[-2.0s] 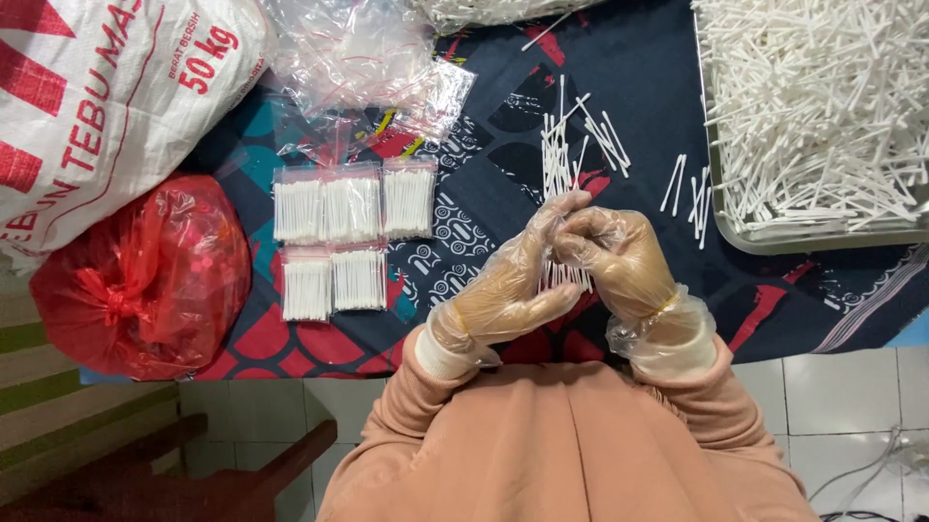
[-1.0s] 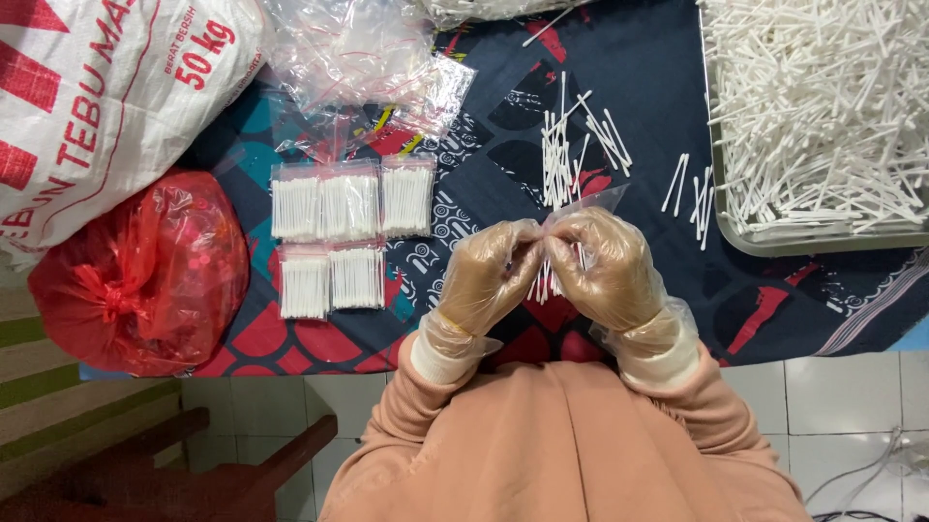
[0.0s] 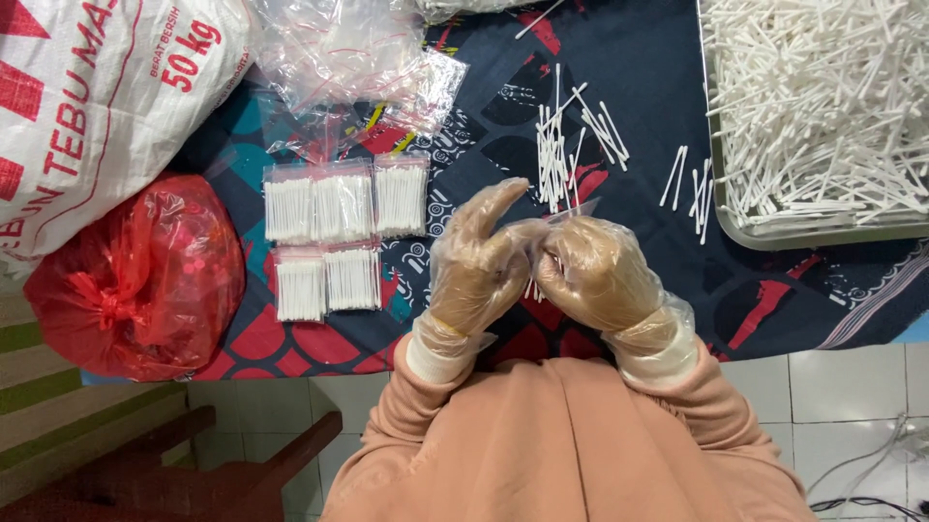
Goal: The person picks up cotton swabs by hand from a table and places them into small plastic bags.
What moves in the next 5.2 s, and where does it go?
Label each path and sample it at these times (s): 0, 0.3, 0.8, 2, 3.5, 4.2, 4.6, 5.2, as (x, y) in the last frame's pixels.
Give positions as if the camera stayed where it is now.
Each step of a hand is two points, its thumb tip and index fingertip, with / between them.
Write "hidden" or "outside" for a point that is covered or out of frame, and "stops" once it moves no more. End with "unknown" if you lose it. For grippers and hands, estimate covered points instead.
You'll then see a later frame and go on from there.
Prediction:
small clear zip bag: (549, 228) (530, 230) (508, 243) (529, 238) (518, 237) (523, 238) stops
left hand: (519, 236)/(542, 228) (519, 241)/(518, 249) (509, 238)/(504, 251) (557, 269)/(524, 188) (552, 249)/(522, 197) (556, 251)/(527, 198) (557, 251)/(530, 199) (563, 256)/(537, 198)
right hand: (544, 243)/(550, 256) (537, 251)/(536, 255) (522, 275)/(516, 276) (549, 240)/(556, 241) (583, 234)/(590, 233) (583, 228)/(582, 222) (588, 228)/(588, 217) (632, 206)/(640, 200)

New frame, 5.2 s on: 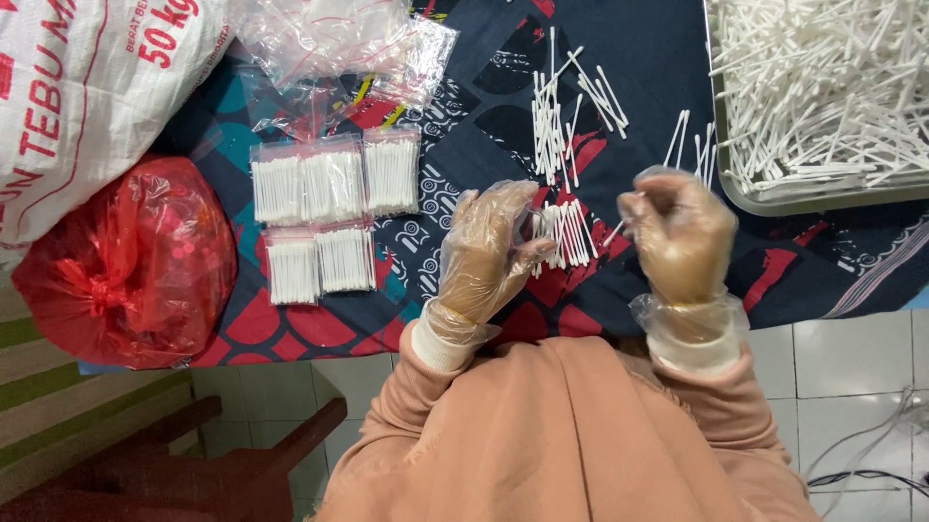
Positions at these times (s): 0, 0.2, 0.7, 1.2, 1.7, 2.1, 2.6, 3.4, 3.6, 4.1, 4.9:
small clear zip bag: (523, 228) (549, 232) (522, 231) (492, 228) (533, 239) (522, 238) (496, 231) (538, 244) (522, 235) (488, 229) (535, 235)
white cotton swab: (615, 232) (596, 228) hidden hidden hidden hidden hidden hidden hidden hidden hidden
left hand: (558, 245)/(531, 185) (577, 257)/(561, 189) (556, 250)/(531, 189) (520, 244)/(489, 187) (557, 267)/(539, 205) (551, 265)/(530, 201) (525, 249)/(497, 191) (561, 265)/(550, 205) (551, 260)/(529, 197) (511, 243)/(484, 187) (561, 263)/(545, 200)
right hand: (629, 191)/(638, 185) (634, 210)/(661, 216) (598, 195)/(600, 201) (584, 222)/(594, 221) (608, 213)/(628, 205) (587, 210)/(577, 214) (582, 225)/(596, 224) (563, 236)/(554, 237) (587, 211)/(579, 211) (578, 212)/(587, 226) (628, 205)/(658, 178)

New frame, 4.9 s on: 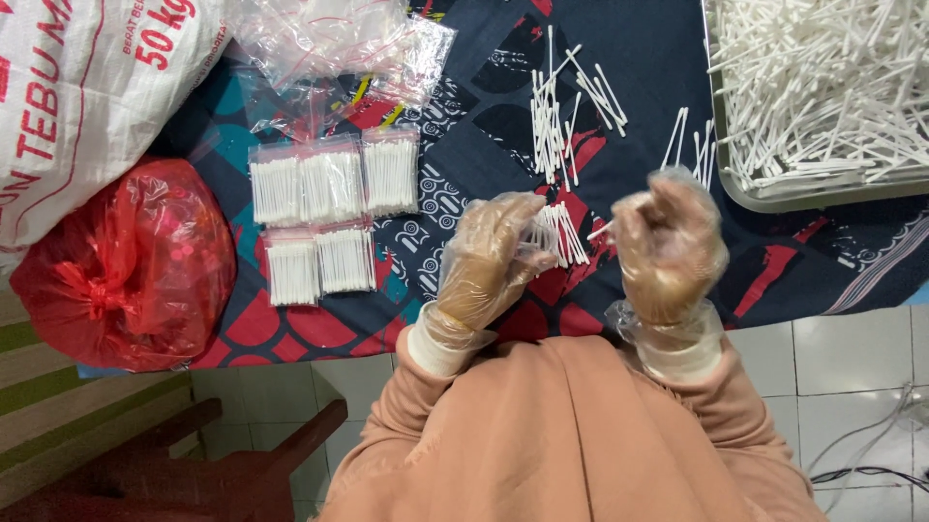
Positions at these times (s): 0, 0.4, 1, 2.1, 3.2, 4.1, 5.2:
small clear zip bag: (533, 235) (541, 240) (470, 228) (542, 240) (500, 226) (501, 232) (545, 246)
white cotton swab: (602, 231) (549, 241) hidden hidden hidden hidden hidden
left hand: (559, 262)/(542, 199) (560, 262)/(547, 201) (498, 241)/(466, 187) (568, 266)/(554, 206) (528, 248)/(501, 188) (528, 254)/(507, 194) (573, 267)/(561, 208)
right hand: (625, 204)/(654, 177) (569, 225)/(569, 222) (571, 222)/(580, 221) (595, 228)/(611, 220) (585, 217)/(587, 201) (579, 215)/(580, 213) (559, 233)/(564, 227)

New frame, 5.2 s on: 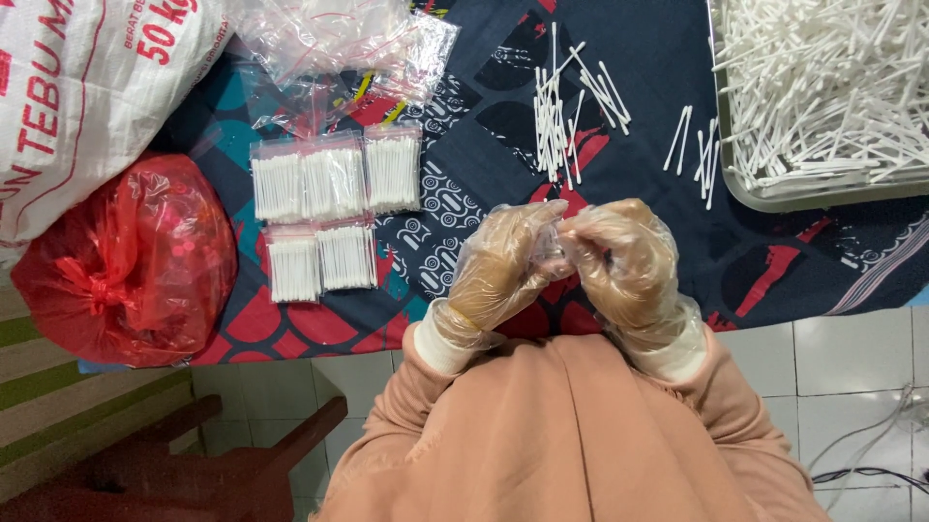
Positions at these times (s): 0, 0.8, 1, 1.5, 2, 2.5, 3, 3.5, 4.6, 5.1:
small clear zip bag: (546, 244) (488, 224) (510, 231) (548, 243) (522, 234) (483, 226) (501, 225) (553, 245) (495, 226) (550, 243)
white cotton swab: hidden hidden (587, 196) (572, 236) hidden hidden hidden hidden hidden hidden
white cotton swab: hidden hidden hidden hidden hidden hidden (580, 203) (567, 233) hidden hidden
white cotton swab: hidden hidden hidden hidden hidden hidden hidden hidden (573, 208) (572, 236)
left hand: (574, 265)/(563, 206) (513, 240)/(486, 182) (541, 254)/(517, 187) (575, 265)/(568, 205) (548, 259)/(532, 196) (509, 241)/(482, 186) (528, 243)/(501, 189) (580, 268)/(570, 205) (523, 243)/(495, 183) (579, 265)/(565, 201)
right hand: (560, 231)/(565, 225) (577, 215)/(589, 211) (589, 198)/(592, 180) (595, 226)/(610, 227) (580, 208)/(572, 206) (555, 226)/(567, 221) (584, 221)/(579, 184) (578, 222)/(584, 223) (573, 217)/(573, 209) (590, 222)/(608, 222)

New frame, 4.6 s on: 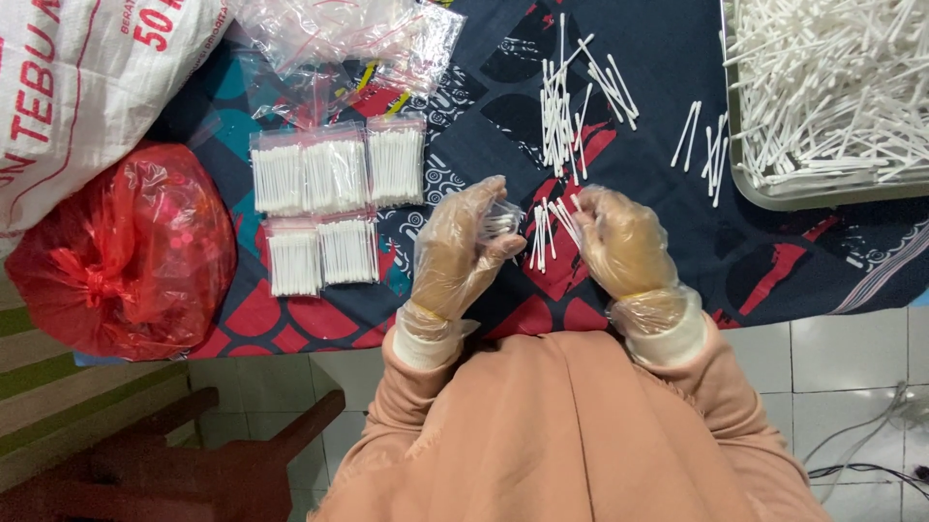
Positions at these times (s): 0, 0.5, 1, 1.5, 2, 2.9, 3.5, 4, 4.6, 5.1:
small clear zip bag: (499, 222) (555, 240) (515, 226) (492, 218) (533, 228) (516, 223) (512, 224) (546, 238) (500, 221) (522, 228)
white cotton swab: (576, 204) (578, 233) hidden hidden hidden hidden hidden hidden hidden hidden
white cotton swab: hidden hidden hidden hidden hidden hidden (577, 201) (581, 232) hidden hidden
left hand: (527, 240)/(500, 177) (584, 262)/(571, 197) (545, 250)/(522, 183) (518, 234)/(491, 177) (563, 254)/(543, 188) (544, 248)/(526, 181) (540, 245)/(519, 181) (576, 260)/(566, 197) (525, 240)/(500, 179) (550, 249)/(528, 186)
right hand: (576, 213)/(577, 205) (597, 220)/(615, 219) (577, 206)/(579, 202) (574, 218)/(576, 215) (619, 197)/(618, 163) (575, 202)/(577, 196) (582, 209)/(581, 197) (611, 228)/(628, 221) (564, 224)/(573, 214) (589, 202)/(595, 203)

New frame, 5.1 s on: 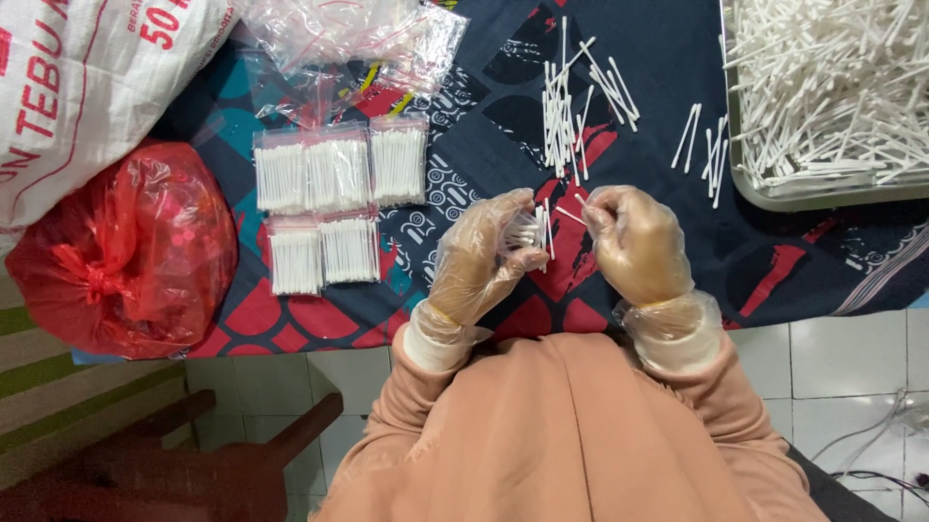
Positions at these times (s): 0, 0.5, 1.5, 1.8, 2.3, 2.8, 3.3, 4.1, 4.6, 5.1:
small clear zip bag: (523, 232) (548, 245) (536, 232) (545, 241) (542, 242) (533, 243) (495, 225) (540, 253) (520, 243) (491, 234)
white cotton swab: (582, 202) (556, 241) hidden hidden hidden hidden hidden hidden hidden hidden
white cotton swab: (570, 215) hidden hidden hidden hidden hidden (564, 214) (555, 249) hidden hidden
left hand: (550, 253)/(528, 191) (576, 269)/(567, 208) (552, 247)/(546, 234) (561, 242)/(554, 228) (564, 257)/(548, 251) (553, 248)/(565, 248) (502, 237)/(515, 206) (552, 258)/(566, 235) (538, 249)/(548, 223) (509, 236)/(518, 217)
right hand: (588, 207)/(594, 208) (557, 238)/(564, 230) (532, 245)/(546, 249) (550, 237)/(559, 233) (552, 245)/(564, 230) (550, 242)/(557, 234) (563, 223)/(569, 216) (571, 244)/(597, 248) (574, 236)/(574, 230) (541, 224)/(559, 214)

